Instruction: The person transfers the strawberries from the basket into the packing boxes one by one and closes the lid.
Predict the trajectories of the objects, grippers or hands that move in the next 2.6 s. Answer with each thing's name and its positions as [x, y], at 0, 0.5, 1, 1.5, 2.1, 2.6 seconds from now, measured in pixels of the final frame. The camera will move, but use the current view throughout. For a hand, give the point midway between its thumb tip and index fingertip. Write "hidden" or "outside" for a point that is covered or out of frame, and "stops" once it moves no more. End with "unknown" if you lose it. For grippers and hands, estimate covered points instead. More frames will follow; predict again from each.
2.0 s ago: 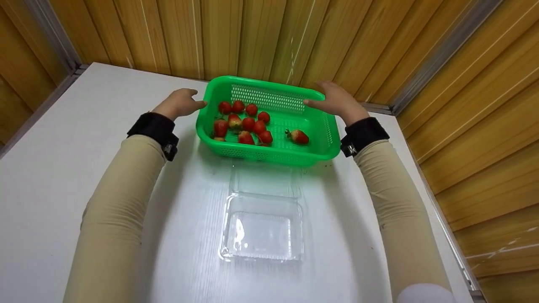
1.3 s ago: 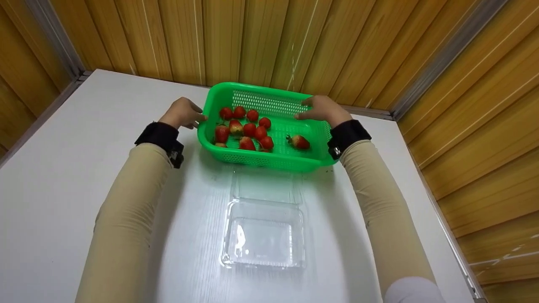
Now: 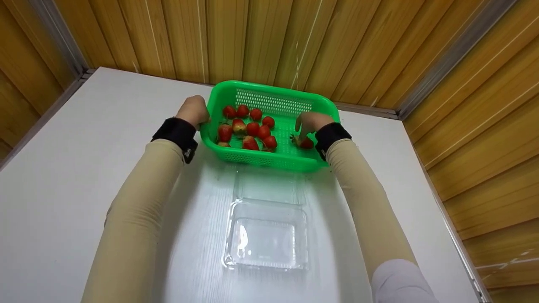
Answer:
red and yellow strawberry with green leaves: [304, 142] [304, 143] [305, 143] [305, 141] [306, 126] [304, 121]
left hand: [210, 122] [211, 122] [211, 124] [212, 121] [213, 110] [225, 109]
right hand: [303, 140] [303, 143] [304, 145] [304, 143] [308, 126] [306, 125]

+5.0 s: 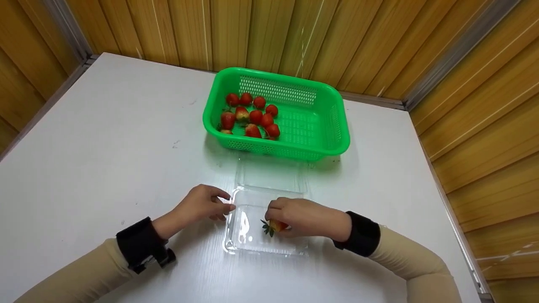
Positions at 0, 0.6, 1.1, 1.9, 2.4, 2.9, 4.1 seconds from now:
left hand: [237, 208] [237, 210] [239, 211] [226, 191] [222, 157] [216, 116] [215, 92]
right hand: [281, 228] [281, 230] [279, 228] [279, 229] [283, 213] [289, 161] [294, 93]

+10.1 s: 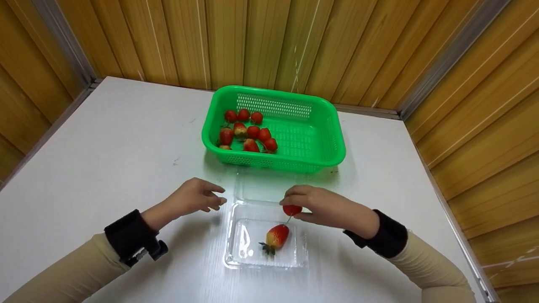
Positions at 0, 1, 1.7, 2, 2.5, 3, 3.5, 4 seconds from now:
round red fruit with thin stem: [292, 208] [289, 246] stops
left hand: [230, 200] [236, 220] [239, 221] [240, 220] [239, 220] [224, 186] [215, 118] [211, 96]
right hand: [293, 214] [292, 255] [291, 256] [293, 257] [294, 256] [296, 229] [297, 151] [298, 105]

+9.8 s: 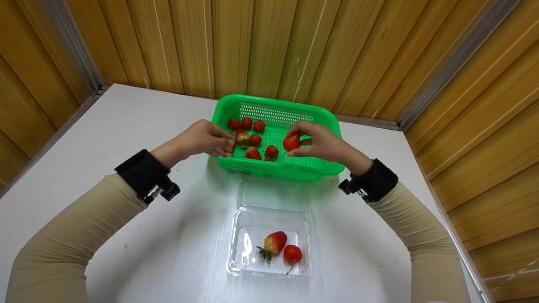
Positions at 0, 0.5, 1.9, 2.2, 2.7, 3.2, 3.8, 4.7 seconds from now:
round red fruit with thin stem: [291, 143] [278, 201] [263, 232] [263, 235] [264, 240] [265, 244] [260, 256] [257, 255]
left hand: [238, 147] [239, 208] [244, 221] [243, 221] [243, 221] [244, 221] [245, 222] [240, 215]
right hand: [293, 151] [278, 209] [263, 241] [261, 244] [262, 248] [261, 252] [259, 264] [261, 258]

